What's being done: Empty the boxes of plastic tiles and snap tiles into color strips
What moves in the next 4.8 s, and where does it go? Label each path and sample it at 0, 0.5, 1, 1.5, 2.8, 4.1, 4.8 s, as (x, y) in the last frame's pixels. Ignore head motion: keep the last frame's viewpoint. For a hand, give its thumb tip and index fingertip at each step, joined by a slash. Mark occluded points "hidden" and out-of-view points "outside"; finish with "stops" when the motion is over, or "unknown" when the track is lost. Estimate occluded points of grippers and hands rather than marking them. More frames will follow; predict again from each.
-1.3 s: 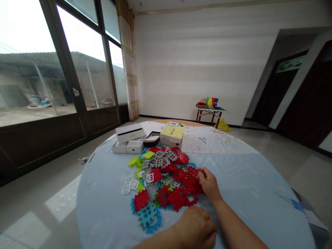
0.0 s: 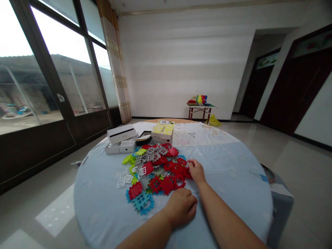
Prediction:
pile of colorful plastic tiles: (155, 172) (155, 172) (155, 172) (155, 172) (157, 175) hidden (178, 178)
left hand: (195, 208)/(195, 206) (196, 216)/(197, 209) (194, 211)/(196, 208) (194, 208)/(196, 207) (138, 151)/(137, 150) unknown
right hand: (190, 163)/(187, 162) (188, 165)/(186, 164) (188, 165)/(185, 164) (189, 165)/(185, 164) (196, 158)/(194, 157) (202, 156)/(200, 155) (204, 156)/(203, 155)

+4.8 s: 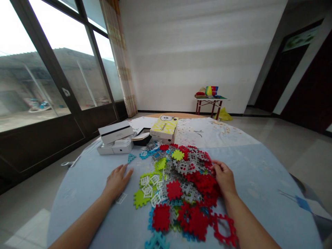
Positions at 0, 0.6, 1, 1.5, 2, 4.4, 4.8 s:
pile of colorful plastic tiles: (179, 190) (179, 185) (179, 182) (179, 181) (179, 182) (182, 181) (182, 181)
white box lid with dark stripe: (116, 131) (116, 131) (116, 131) (116, 131) (116, 131) (130, 127) (144, 125)
white box tray: (106, 149) (106, 149) (106, 149) (106, 149) (106, 149) (123, 140) (140, 136)
small white box: (122, 145) (122, 145) (122, 145) (122, 145) (122, 145) (136, 138) (152, 135)
open black box: (142, 137) (142, 137) (142, 137) (142, 137) (142, 137) (150, 136) (164, 132)
yellow and white box: (164, 129) (164, 129) (164, 129) (164, 129) (164, 129) (166, 126) (177, 124)
left hand: (132, 169)/(129, 164) (154, 154)/(151, 149) (155, 150)/(150, 147) (159, 143)/(157, 142) (175, 145)/(176, 149) (128, 138)/(117, 138) (143, 137)/(134, 135)

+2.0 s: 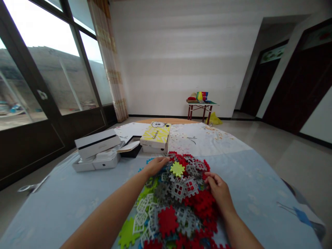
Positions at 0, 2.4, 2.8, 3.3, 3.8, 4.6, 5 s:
white box lid with dark stripe: (98, 144) (116, 136) (133, 134) (139, 133) stops
white box tray: (84, 165) (109, 152) (129, 147) (136, 147) stops
small white box: (106, 160) (124, 149) (142, 145) (150, 144) stops
open black box: (130, 147) (140, 145) (156, 141) (163, 141) stops
yellow and white box: (156, 138) (158, 134) (170, 132) (175, 130) stops
left hand: (168, 157)/(170, 161) (114, 150)/(101, 149) (131, 147)/(122, 145) (129, 155)/(125, 152) (146, 197)/(146, 181) (119, 176)/(127, 180) (120, 176)/(129, 180)
right hand: (207, 177)/(205, 174) (206, 179)/(206, 178) (206, 179)/(205, 177) (206, 178)/(205, 176) (199, 173)/(197, 170) outside outside

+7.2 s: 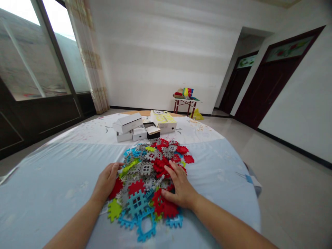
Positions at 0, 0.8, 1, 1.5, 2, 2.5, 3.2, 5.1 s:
left hand: (119, 164)/(124, 165) (119, 158)/(122, 163) (122, 160)/(125, 164) (127, 163)/(128, 155) (136, 158)/(131, 152) (122, 155)/(120, 151) unknown
right hand: (164, 195)/(165, 168) (151, 166)/(153, 153) (145, 168)/(141, 154) (169, 157)/(164, 151) (178, 158)/(175, 154) (184, 158)/(181, 154) (186, 156)/(182, 153) unknown

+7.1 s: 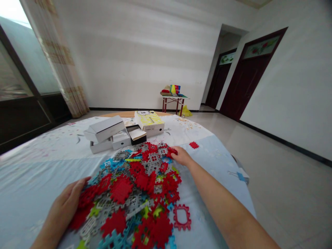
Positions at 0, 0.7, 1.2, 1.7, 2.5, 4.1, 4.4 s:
red square tile: (173, 151) (179, 154) (190, 147) stops
right hand: (173, 154)/(169, 149) (183, 153)/(183, 148) (188, 151)/(189, 145) (189, 147)/(192, 145) (166, 158)/(164, 155) (202, 161)/(198, 154) (190, 158)/(187, 151)

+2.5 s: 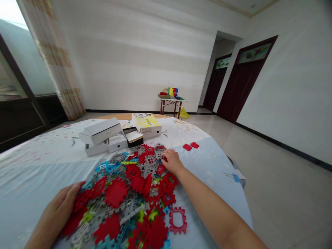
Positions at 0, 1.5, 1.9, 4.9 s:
right hand: (162, 161)/(160, 157) (199, 163)/(195, 156) (187, 160)/(184, 153) (194, 146)/(194, 142)

